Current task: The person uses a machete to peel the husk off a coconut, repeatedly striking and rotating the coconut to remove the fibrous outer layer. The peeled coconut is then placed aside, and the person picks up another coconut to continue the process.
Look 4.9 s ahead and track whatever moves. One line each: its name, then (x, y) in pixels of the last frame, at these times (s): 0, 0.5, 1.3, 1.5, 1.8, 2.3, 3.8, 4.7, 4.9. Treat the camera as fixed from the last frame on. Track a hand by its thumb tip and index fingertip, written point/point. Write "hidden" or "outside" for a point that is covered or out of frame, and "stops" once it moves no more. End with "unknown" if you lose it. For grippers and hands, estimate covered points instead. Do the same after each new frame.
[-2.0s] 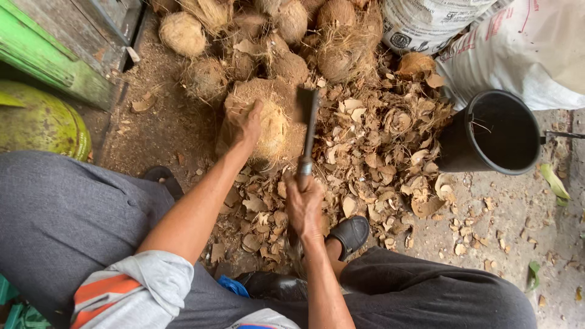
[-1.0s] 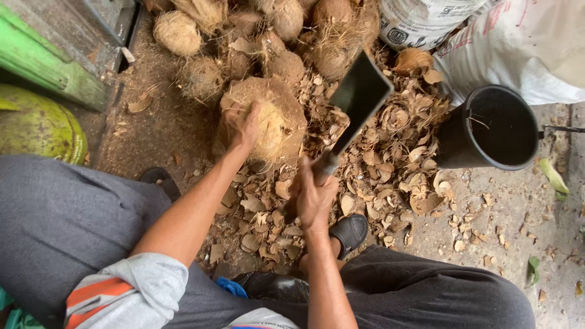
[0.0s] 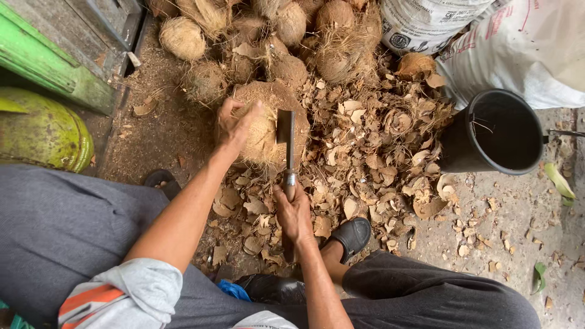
broad-bladed machete: (290, 169) (293, 160) (286, 159) (319, 146) (295, 160) (288, 162) (294, 166) (318, 147) (288, 153)
left hand: (258, 107)/(245, 106) (246, 98)/(249, 111) (251, 105)/(246, 108) (253, 103)/(252, 109) (262, 106)/(252, 103) (257, 103)/(245, 103) (259, 112)/(256, 111) (245, 95)/(247, 109) (243, 94)/(247, 104)
right hand: (279, 183)/(280, 186) (284, 177)/(283, 193) (281, 178)/(285, 190) (282, 175)/(284, 189) (280, 176)/(284, 189) (280, 179)/(283, 188) (287, 187)/(286, 197) (281, 172)/(285, 191) (273, 173)/(279, 188)

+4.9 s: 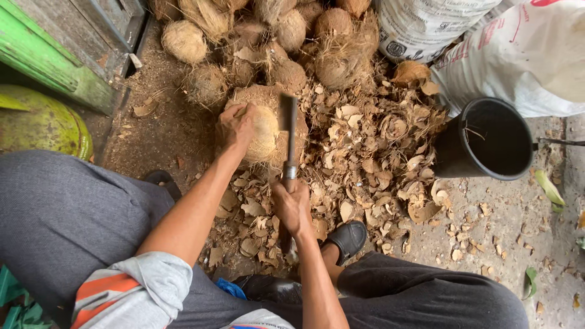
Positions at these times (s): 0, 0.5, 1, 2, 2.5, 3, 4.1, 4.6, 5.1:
broad-bladed machete: (291, 160) (312, 153) (318, 155) (303, 162) (321, 150) (294, 172) (288, 163) (328, 157) (308, 162)
pale tan fibrous coconut: (254, 133) (258, 138) (257, 140) (260, 134) (258, 135) (252, 141) (258, 139) (267, 136) (264, 142)
left hand: (248, 105)/(251, 115) (255, 111)/(254, 124) (256, 111)/(255, 123) (258, 114)/(255, 119) (252, 113)/(253, 120) (250, 113)/(250, 116) (254, 111)/(254, 118) (261, 114)/(259, 121) (264, 116)/(262, 123)
right hand: (276, 180)/(281, 194) (280, 178)/(283, 194) (288, 173)/(288, 189) (284, 184)/(287, 192) (288, 172)/(292, 190) (275, 185)/(279, 196) (274, 177)/(278, 195) (289, 175)/(292, 192) (289, 178)/(289, 190)

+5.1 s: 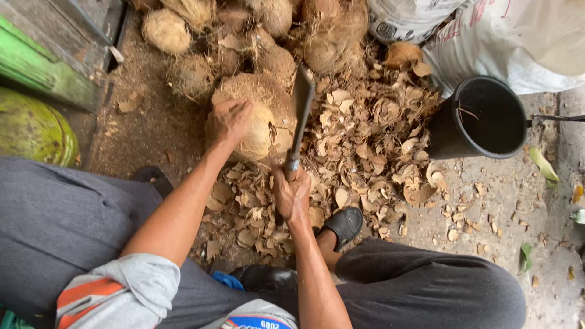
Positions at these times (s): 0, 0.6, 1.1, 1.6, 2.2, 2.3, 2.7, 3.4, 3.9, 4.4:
broad-bladed machete: (295, 148) (280, 162) (300, 142) (305, 147) (286, 145) (298, 146) (288, 164) (281, 164) (302, 148) (313, 138)
pale tan fibrous coconut: (250, 130) (244, 134) (240, 124) (240, 127) (240, 126) (243, 126) (237, 135) (240, 130) stops
left hand: (248, 103)/(247, 110) (249, 115)/(241, 114) (234, 98)/(235, 104) (233, 98)/(236, 110) (237, 96)/(238, 111) (235, 99)/(238, 113) (234, 109)/(234, 113) (230, 105)/(231, 117) (229, 104)/(230, 117) (229, 106)/(224, 114)
right hand: (277, 166)/(277, 178) (266, 172)/(271, 184) (273, 166)/(276, 180) (269, 166)/(276, 184) (265, 168)/(268, 178) (268, 167)/(271, 180) (271, 172)/(278, 180) (268, 174)/(269, 182) (280, 162)/(284, 171) (276, 164)/(279, 183)

